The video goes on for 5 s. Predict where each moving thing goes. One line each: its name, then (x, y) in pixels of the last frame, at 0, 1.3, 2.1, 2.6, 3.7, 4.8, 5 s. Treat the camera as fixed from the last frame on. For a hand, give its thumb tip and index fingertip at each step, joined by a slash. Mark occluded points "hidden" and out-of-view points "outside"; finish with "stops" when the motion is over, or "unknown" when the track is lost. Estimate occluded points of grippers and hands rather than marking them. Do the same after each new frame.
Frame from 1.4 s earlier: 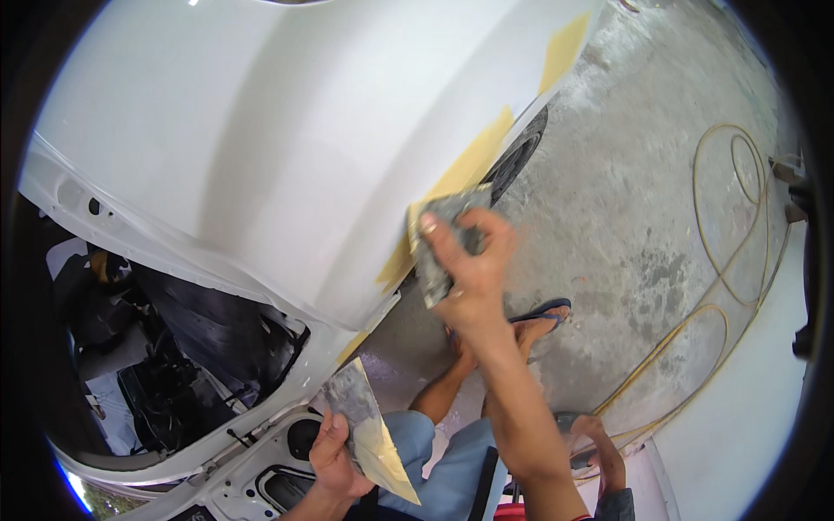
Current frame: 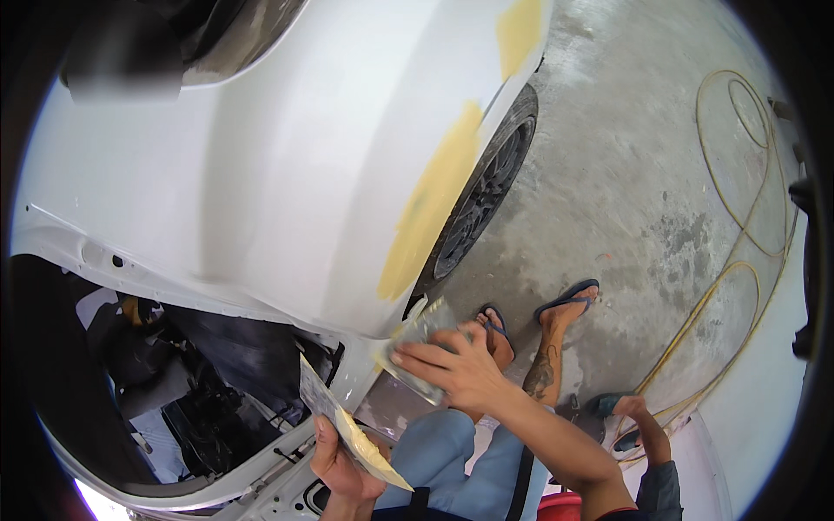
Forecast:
metal putty spreader with a blob of yellow filler: (344, 427) (408, 369) (454, 324) (428, 335) (378, 353) (451, 300) (450, 312)
gray metal putty spreader with yellow-smeared edges: (421, 349) (588, 332) (533, 150) (507, 298) (492, 170) (576, 251) (531, 278)
left hand: (317, 418)/(331, 384) (374, 397)/(359, 357) (430, 349)/(405, 322) (426, 360)/(395, 341) (379, 390)/(345, 379) (422, 327)/(392, 297) (419, 334)/(398, 309)
right hand: (435, 377)/(400, 349) (562, 360)/(566, 323) (519, 167)/(506, 154) (530, 311)/(490, 327) (504, 179)/(461, 176) (552, 271)/(560, 270) (542, 297)/(517, 318)

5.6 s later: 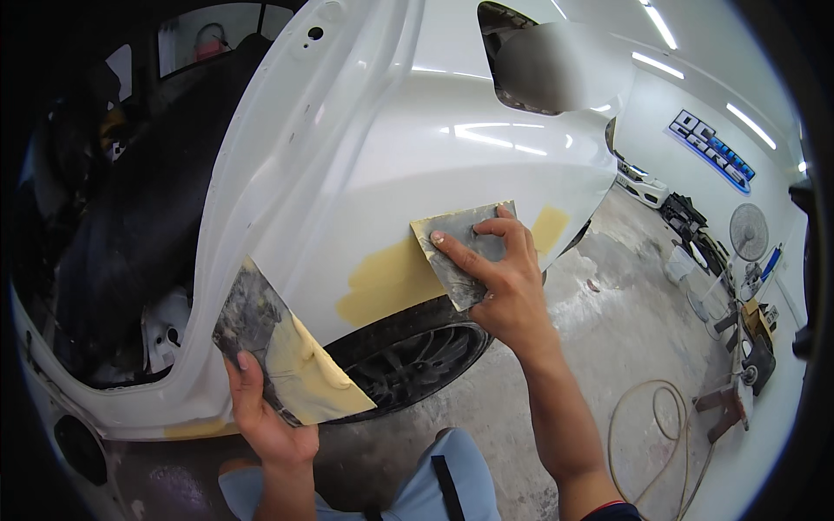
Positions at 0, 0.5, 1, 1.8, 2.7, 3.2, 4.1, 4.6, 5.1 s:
metal putty spreader with a blob of yellow filler: (283, 352) (271, 361) (349, 373) (225, 341) (373, 386) (266, 359) (228, 356) (247, 364) (312, 426)
gray metal putty spreader with yellow-smeared edges: (465, 253) (447, 336) (437, 422) (385, 293) (457, 424) (505, 297) (496, 223) (475, 371) (475, 394)
left hand: (236, 358)/(239, 318) (219, 370)/(232, 335) (309, 375)/(317, 340) (183, 349)/(194, 321) (346, 385)/(338, 350) (225, 363)/(231, 332) (195, 366)/(210, 335) (210, 374)/(226, 342) (270, 426)/(270, 394)
right hand: (460, 286)/(440, 243) (453, 369)/(423, 333) (447, 463)/(416, 446) (392, 328)/(346, 297) (445, 463)/(439, 455) (493, 313)/(503, 281) (509, 257)/(509, 201) (481, 387)/(484, 351) (477, 410)/(468, 383)

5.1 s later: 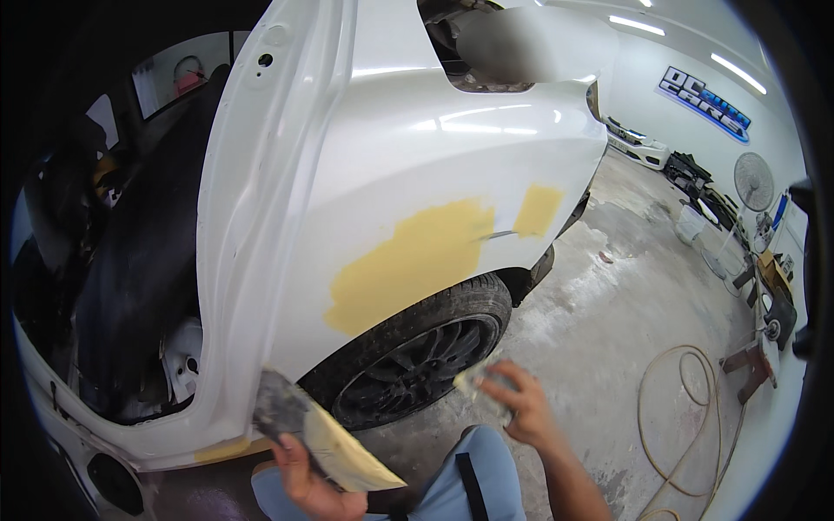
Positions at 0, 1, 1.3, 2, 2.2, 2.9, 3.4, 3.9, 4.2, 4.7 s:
metal putty spreader with a blob of yellow filler: (321, 436) (162, 421) (493, 457) hidden hidden hidden hidden hidden hidden hidden
gray metal putty spreader with yellow-smeared edges: (483, 388) (359, 497) (746, 429) hidden hidden hidden hidden hidden hidden hidden
left hand: (279, 440)/(279, 410) (123, 406)/(140, 390) (386, 448)/(377, 411) unknown
right hand: (487, 404)/(474, 378) (358, 515)/(354, 475) (721, 488)/(759, 396) unknown

